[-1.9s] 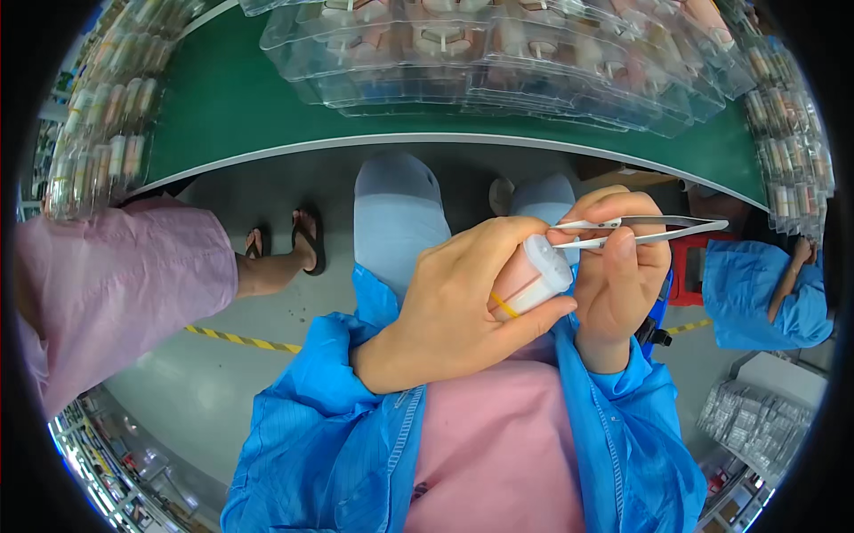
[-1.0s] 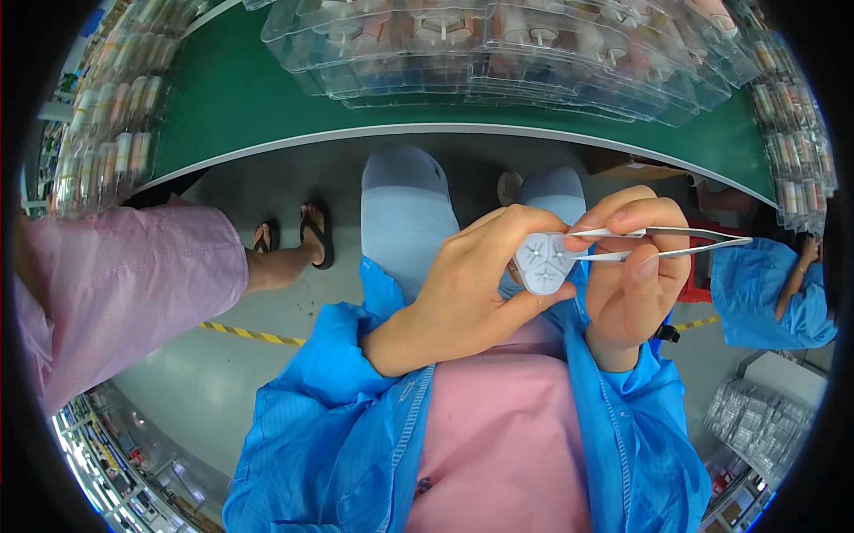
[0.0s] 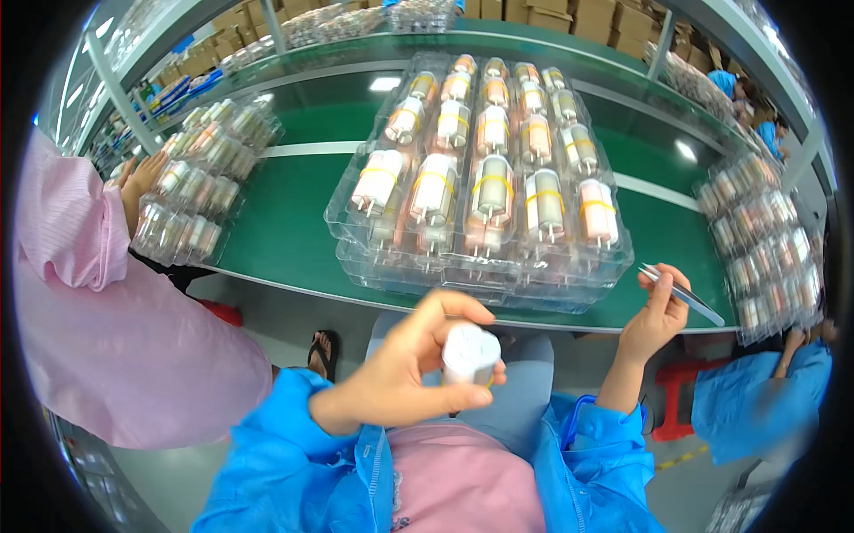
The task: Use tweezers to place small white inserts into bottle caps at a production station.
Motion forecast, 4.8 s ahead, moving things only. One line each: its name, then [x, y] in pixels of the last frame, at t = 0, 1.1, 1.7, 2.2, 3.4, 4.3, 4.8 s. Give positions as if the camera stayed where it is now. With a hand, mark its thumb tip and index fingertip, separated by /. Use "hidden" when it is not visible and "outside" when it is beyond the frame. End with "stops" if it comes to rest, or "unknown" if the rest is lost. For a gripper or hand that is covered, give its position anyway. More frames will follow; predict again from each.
metal tweezers with white tips: [681, 293] [649, 268] [645, 273] [645, 272] [637, 367] [505, 376] [508, 376]
banded three-bottle set with white caps: [470, 356] [447, 133] hidden hidden hidden hidden hidden
banded three-bottle set with white caps: [464, 65] [464, 65] [464, 65] hidden [474, 369] [487, 396] [489, 399]
left hand: [490, 401]/[489, 321] [452, 82]/[469, 64] [449, 67]/[428, 35] [474, 71]/[463, 59] [483, 380]/[471, 359] [482, 401]/[473, 381] [480, 403]/[474, 386]
right hand: [669, 275]/[661, 267] [630, 257]/[624, 259] [623, 263]/[618, 267] [624, 263]/[620, 266] [636, 358]/[624, 336] [472, 384]/[473, 368] [477, 383]/[479, 370]

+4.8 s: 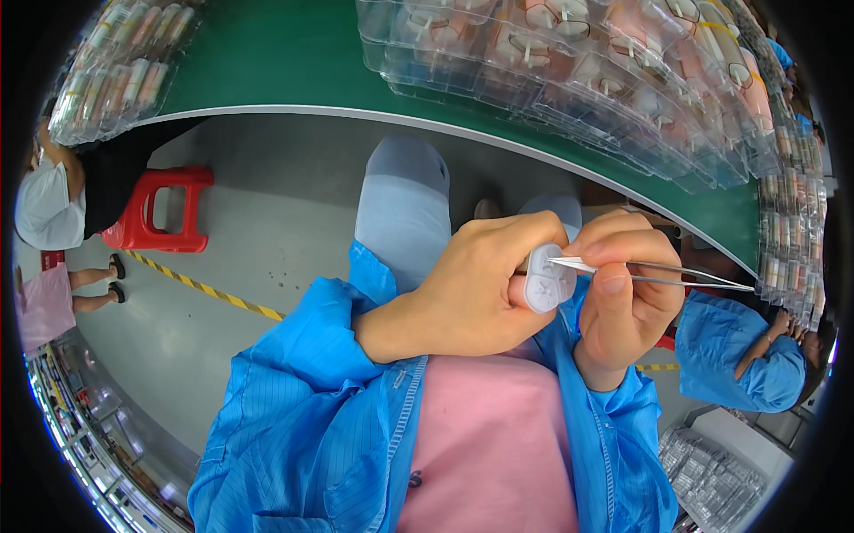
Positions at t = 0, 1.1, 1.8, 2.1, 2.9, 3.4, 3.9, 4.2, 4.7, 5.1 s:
metal tweezers with white tips: [647, 273] [647, 314] [653, 298] [658, 302] [651, 317] [638, 314] [636, 317] [636, 315] [637, 312] [637, 306]
banded three-bottle set with white caps: [544, 278] [532, 278] [533, 271] [539, 274] [542, 298] [536, 291] stops
left hand: [554, 292]/[554, 265] [535, 281]/[539, 255] [546, 290]/[554, 260] [548, 295]/[563, 262] [547, 323]/[563, 287] [542, 306]/[559, 274] stops
right hand: [596, 275]/[593, 251] [548, 281]/[563, 266] [601, 305]/[601, 267] [629, 315]/[625, 268] [618, 336]/[612, 275] [580, 318]/[586, 289] [565, 319]/[573, 288] [561, 313]/[572, 287] [559, 308]/[575, 282] [557, 302]/[574, 278]

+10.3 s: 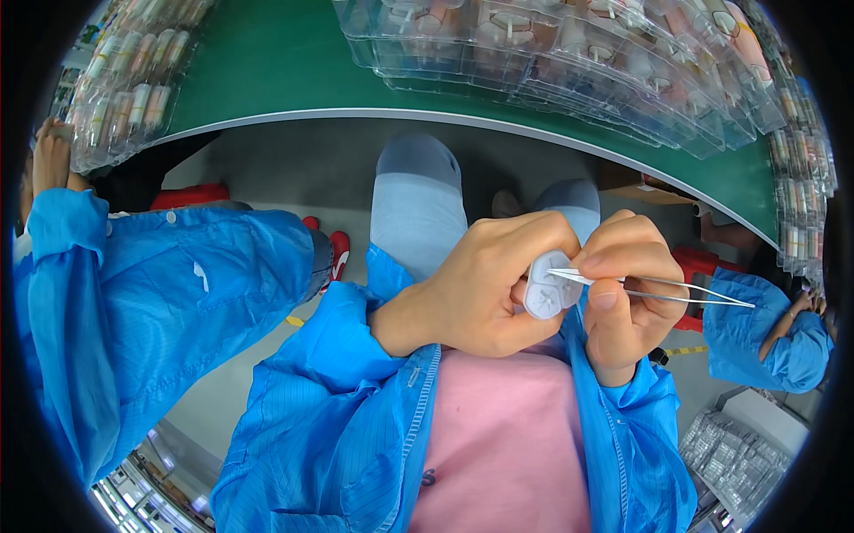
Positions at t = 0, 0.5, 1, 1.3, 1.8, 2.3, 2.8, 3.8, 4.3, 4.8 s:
metal tweezers with white tips: [649, 286] [656, 288] [680, 268] [661, 248] [660, 249] [658, 232] [659, 239] [657, 238] [686, 251] [665, 267]
banded three-bottle set with white caps: [550, 284] [556, 287] [578, 262] [546, 259] [553, 257] [548, 196] [584, 114] [529, 213] [545, 230] [543, 241]
left hand: [559, 299]/[567, 268] [562, 301]/[571, 271] [573, 286]/[597, 222] [579, 274]/[553, 235] [576, 278]/[567, 248] [591, 193]/[549, 1] [596, 134]/outside [561, 219]/[551, 110] [570, 251]/[572, 212] [560, 260]/[560, 230]
right hand: [580, 294]/[590, 262] [598, 296]/[601, 266] [642, 271]/[633, 230] [630, 243]/[619, 223] [628, 241]/[623, 215] [634, 232]/[612, 228] [643, 235]/[615, 229] [634, 232]/[628, 200] [672, 243]/[656, 211] [614, 276]/[608, 246]

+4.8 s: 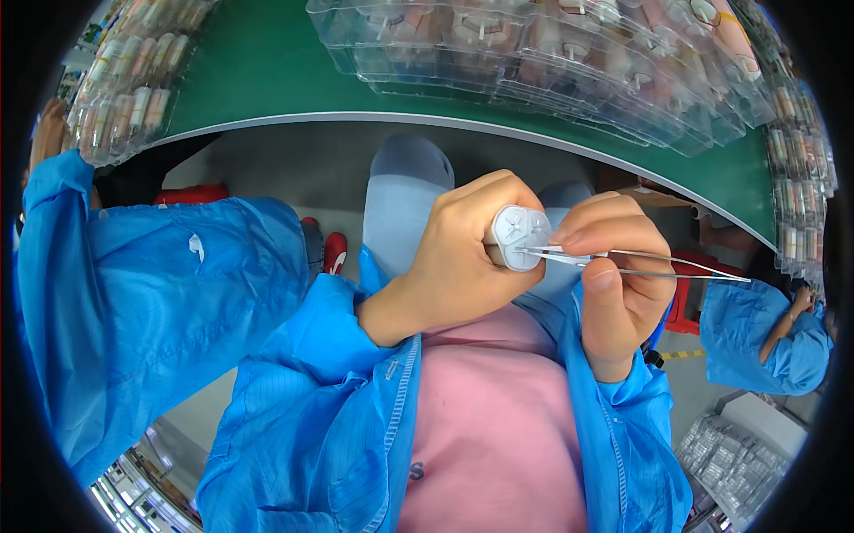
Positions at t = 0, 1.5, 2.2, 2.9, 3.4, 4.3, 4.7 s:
metal tweezers with white tips: [636, 263] [618, 256] [632, 262] [629, 174] [607, 97] [651, 130] [649, 232]
banded three-bottle set with white caps: [518, 239] [514, 246] [531, 255] [478, 247] [480, 254] [470, 217] [490, 210]
left hand: [537, 257]/[534, 227] [531, 269]/[525, 239] [545, 270]/[541, 248] [498, 262]/[491, 241] [505, 272]/[495, 250] [509, 227]/[493, 216] [525, 230]/[509, 202]
right hand: [581, 271]/[576, 241] [553, 263]/[554, 242] [574, 269]/[575, 253] [579, 212]/[546, 203] [603, 109]/[564, 142] [615, 138]/[584, 135] [575, 251]/[571, 204]

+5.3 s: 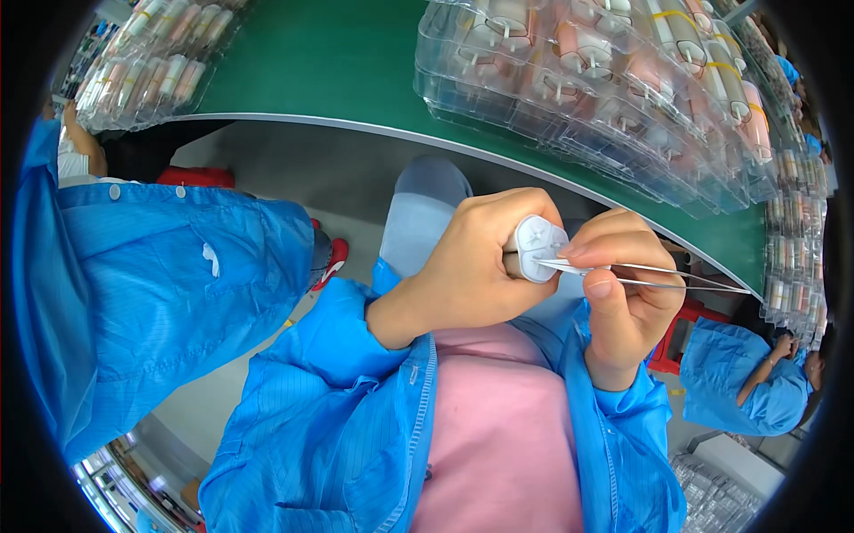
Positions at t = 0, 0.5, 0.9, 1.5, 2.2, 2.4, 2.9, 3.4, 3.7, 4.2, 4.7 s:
metal tweezers with white tips: [640, 274] [649, 277] [597, 226] [604, 234] [595, 246] [608, 254] [649, 250] [653, 309] [657, 306] [638, 286] hidden
banded three-bottle set with white caps: [536, 249] [531, 259] [496, 234] [148, 27] [416, 200] [447, 213] [508, 238] [544, 278] [554, 279] [540, 268] [550, 278]
left hand: [552, 278]/[549, 244] [550, 279]/[544, 248] [513, 256]/[507, 228] [175, 14]/[132, 12] [438, 193]/[431, 173] [480, 222]/[476, 198] [535, 262]/[540, 225] [567, 307]/[570, 273] [576, 309]/[578, 276] [559, 295]/[562, 263] [561, 300]/[566, 273]
right hand: [574, 277]/[580, 252] [568, 275]/[570, 257] [538, 234]/[537, 230] [560, 249]/[548, 232] [553, 255]/[541, 249] [581, 258]/[562, 245] [584, 266]/[584, 216] [589, 320]/[594, 286] [595, 317]/[598, 287] [577, 293]/[579, 269] unknown

